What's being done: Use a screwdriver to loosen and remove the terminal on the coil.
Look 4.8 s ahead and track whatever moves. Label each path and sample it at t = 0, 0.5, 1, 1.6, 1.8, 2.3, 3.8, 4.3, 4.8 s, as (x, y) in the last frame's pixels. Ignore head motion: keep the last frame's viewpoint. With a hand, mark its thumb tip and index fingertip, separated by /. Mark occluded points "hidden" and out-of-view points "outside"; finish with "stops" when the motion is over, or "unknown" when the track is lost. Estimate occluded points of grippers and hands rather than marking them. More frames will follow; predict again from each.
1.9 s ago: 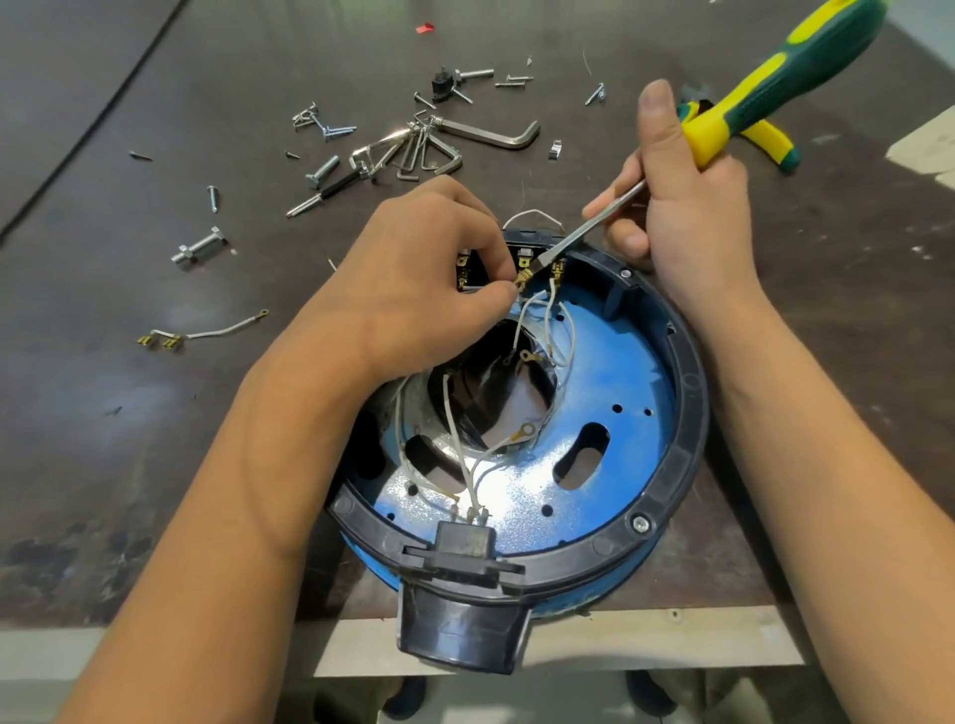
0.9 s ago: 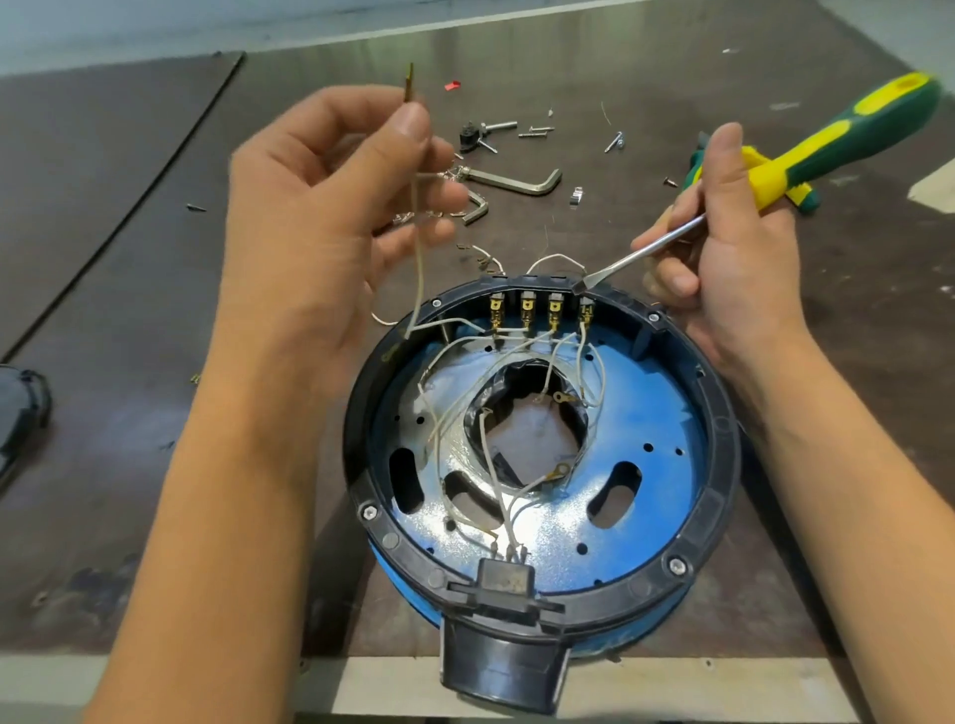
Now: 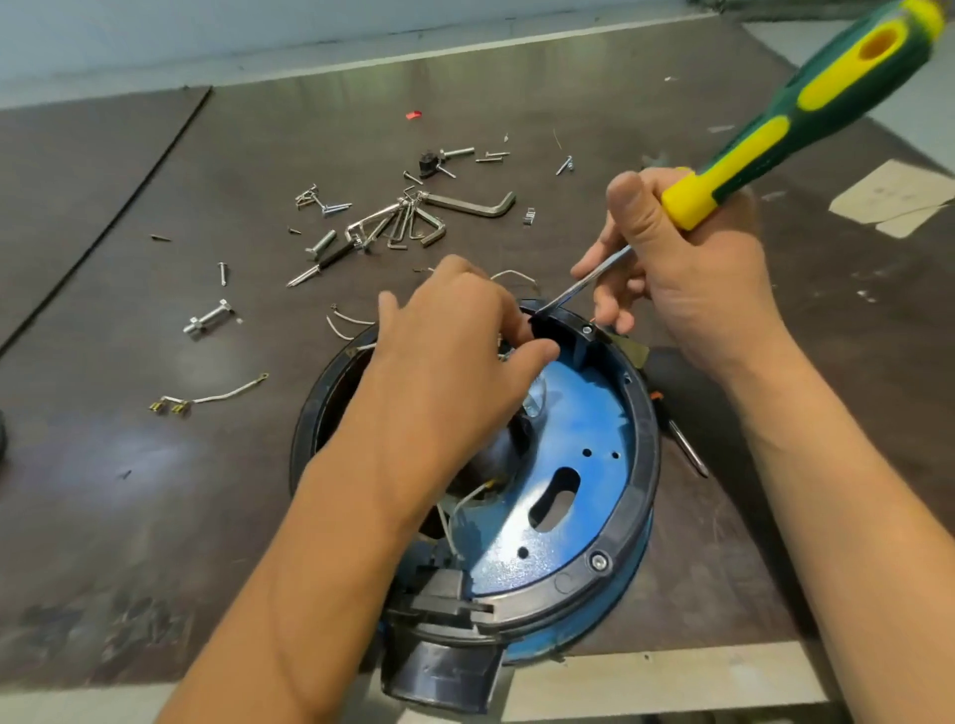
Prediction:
green and yellow flathead screwdriver: (709, 188) (705, 208) (689, 232) (680, 175) (681, 174) (670, 197) (686, 184) (708, 193) (703, 209)
left hand: (559, 332)/(535, 349) (534, 333)/(520, 354) (534, 338)/(515, 354) (534, 339)/(515, 357) (533, 339)/(516, 356) (530, 339)/(517, 355) (528, 341)/(512, 366) stops
right hand: (610, 172)/(613, 242) (590, 202)/(579, 262) (561, 240)/(567, 287) (576, 172)/(580, 248) (590, 174)/(591, 242) (598, 186)/(596, 252) (611, 170)/(605, 248) (623, 169)/(605, 255) (602, 183)/(580, 249)

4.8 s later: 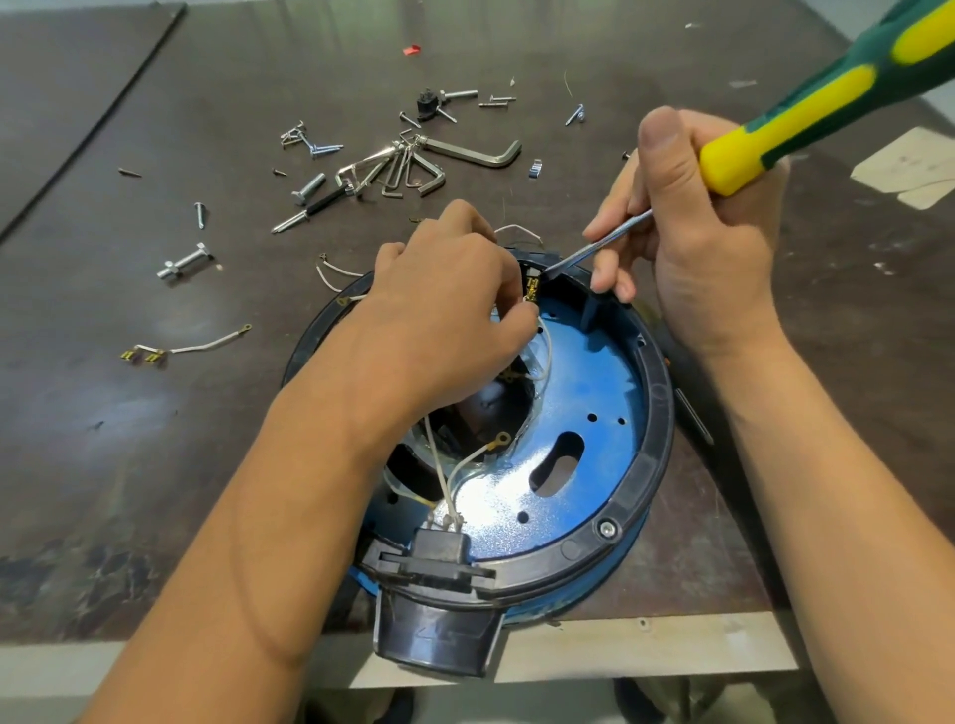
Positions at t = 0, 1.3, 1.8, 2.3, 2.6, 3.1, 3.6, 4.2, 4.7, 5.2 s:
green and yellow flathead screwdriver: (746, 152) (726, 150) (730, 157) (736, 157) (724, 153) (728, 148) (734, 145) (717, 140) (709, 145) (703, 151)
right hand: (634, 118)/(603, 195) (623, 114)/(603, 197) (639, 113)/(606, 197) (633, 120)/(599, 186) (629, 118)/(593, 192) (638, 111)/(610, 202) (643, 106)/(618, 191) (644, 111)/(624, 207) (639, 118)/(625, 200) (633, 123)/(615, 213)

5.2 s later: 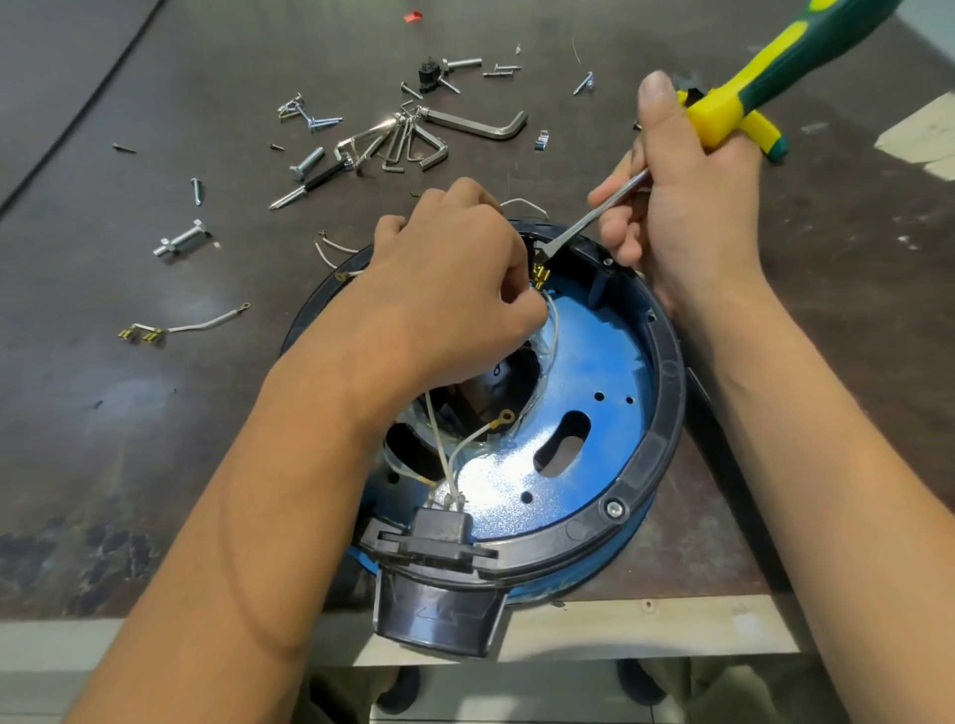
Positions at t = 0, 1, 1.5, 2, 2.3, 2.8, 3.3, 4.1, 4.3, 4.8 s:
green and yellow flathead screwdriver: (722, 112) (747, 105) (807, 125) (781, 269) (759, 306) (749, 315) (763, 315) (748, 214) (749, 171) (752, 148)
round blue and black appliance base: (488, 417) (499, 421) (500, 418) (498, 416) (497, 412) (507, 435) (510, 428) (510, 421) stops
left hand: (537, 284)/(518, 310) (360, 181)/(344, 207) (508, 218)/(492, 226) (530, 303)/(516, 295) (529, 301)/(502, 307) (529, 341)/(500, 337) (518, 300)/(509, 308) (528, 283)/(509, 296) stops
right hand: (647, 83)/(626, 181) (673, 61)/(650, 116) (691, 150)/(715, 147) (650, 272)/(687, 277) (620, 280)/(633, 277) (620, 300)/(611, 284) (636, 271)/(627, 274) (638, 190)/(592, 191) (643, 176)/(608, 159) (653, 165)/(619, 160)

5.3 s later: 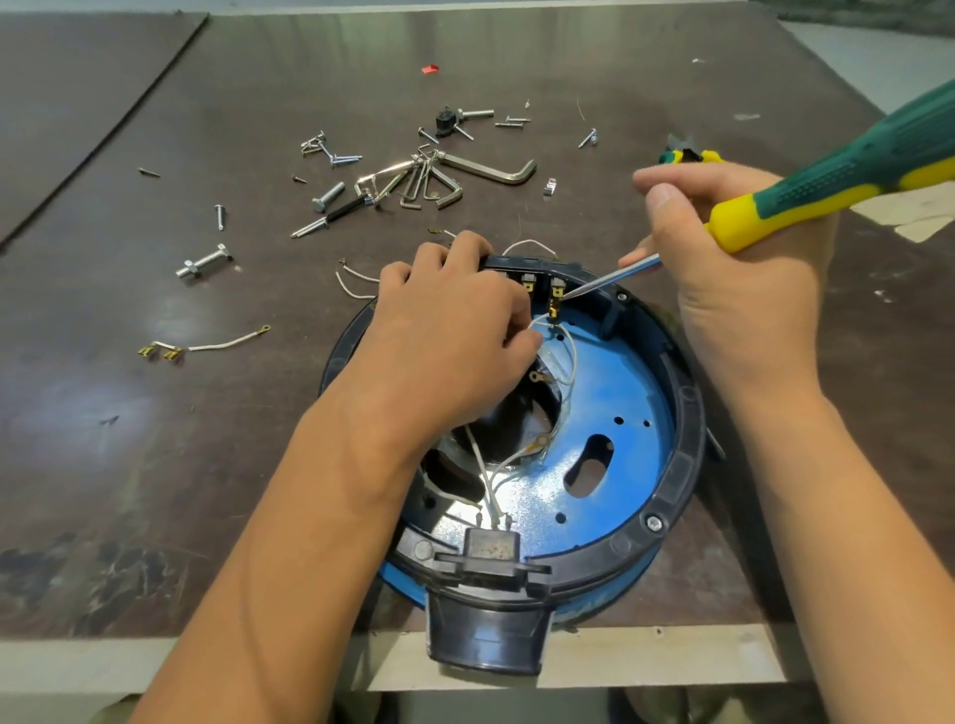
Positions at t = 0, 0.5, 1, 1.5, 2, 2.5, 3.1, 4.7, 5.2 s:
green and yellow flathead screwdriver: (761, 215) (759, 199) (759, 203) (784, 215) (771, 241) (765, 219) (776, 215) hidden hidden
left hand: (541, 318)/(522, 328) (538, 322)/(525, 330) (536, 320)/(523, 331) (535, 322)/(525, 329) (536, 321)/(521, 327) (536, 322)/(521, 328) (531, 317)/(519, 337) (524, 281)/(517, 289) (525, 308)/(526, 305)
right hand: (660, 187)/(646, 177) (662, 204)/(644, 187) (665, 207)/(649, 193) (688, 188)/(673, 178) (666, 199)/(648, 218) (665, 186)/(656, 216) (689, 176)/(663, 218) unknown

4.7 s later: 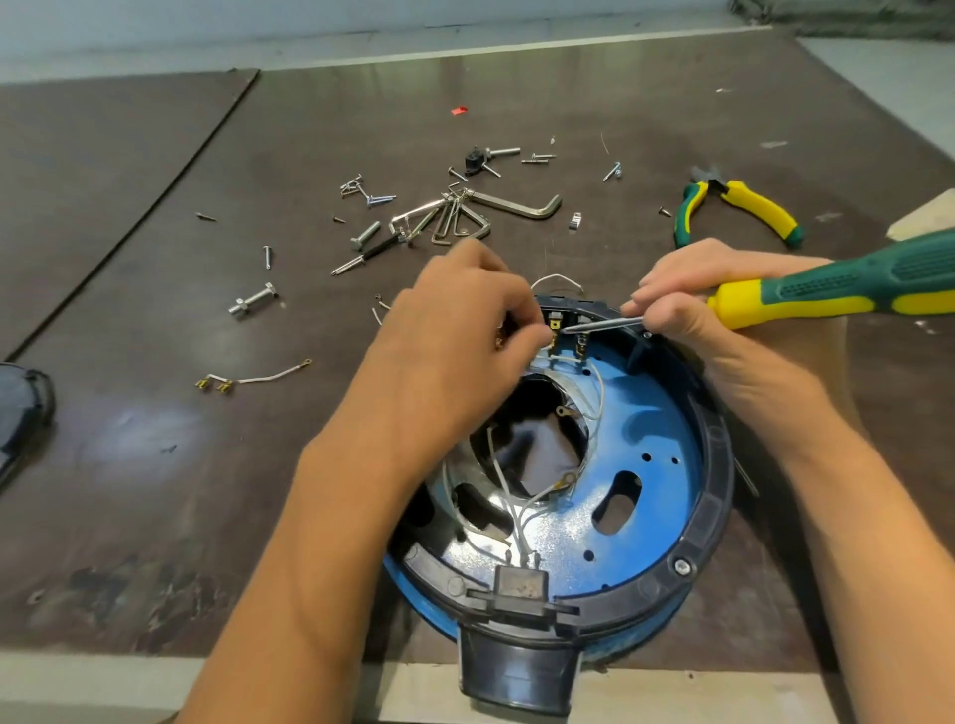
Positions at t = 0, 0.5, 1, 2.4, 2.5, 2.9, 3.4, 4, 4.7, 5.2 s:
green and yellow flathead screwdriver: hidden hidden (744, 292) (748, 266) (749, 266) (750, 268) (782, 266) (776, 275) (725, 298) (716, 308)
left hand: (551, 322)/(544, 329) (552, 346)/(552, 343) (551, 351)/(552, 344) (532, 356)/(550, 349) (532, 356)/(550, 348) (534, 357)/(551, 351) (560, 335)/(560, 337) (460, 278)/(463, 281) (512, 290)/(515, 282) (530, 344)/(531, 337)

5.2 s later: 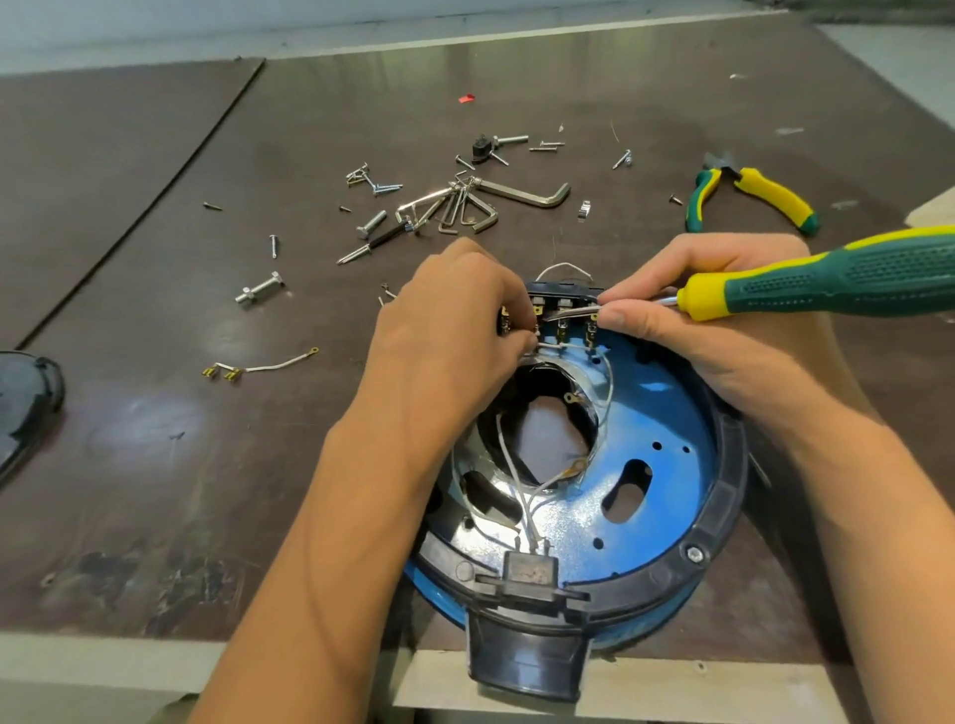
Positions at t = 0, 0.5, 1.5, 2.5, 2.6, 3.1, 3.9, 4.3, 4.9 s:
green and yellow flathead screwdriver: (731, 293) (709, 259) (684, 216) (703, 196) (704, 197) (708, 199) (696, 273) (697, 286) (658, 196)
left hand: (538, 332)/(539, 324) (506, 341)/(536, 326) (529, 330)/(536, 326) (520, 327)/(531, 316) stops
right hand: (599, 309)/(615, 306) (581, 276)/(612, 298) (587, 240)/(567, 240) (599, 236)/(583, 225) (604, 237)/(588, 229) (592, 220)/(592, 213) (565, 262)/(581, 310) (560, 275)/(574, 317) (549, 203)/(570, 280)

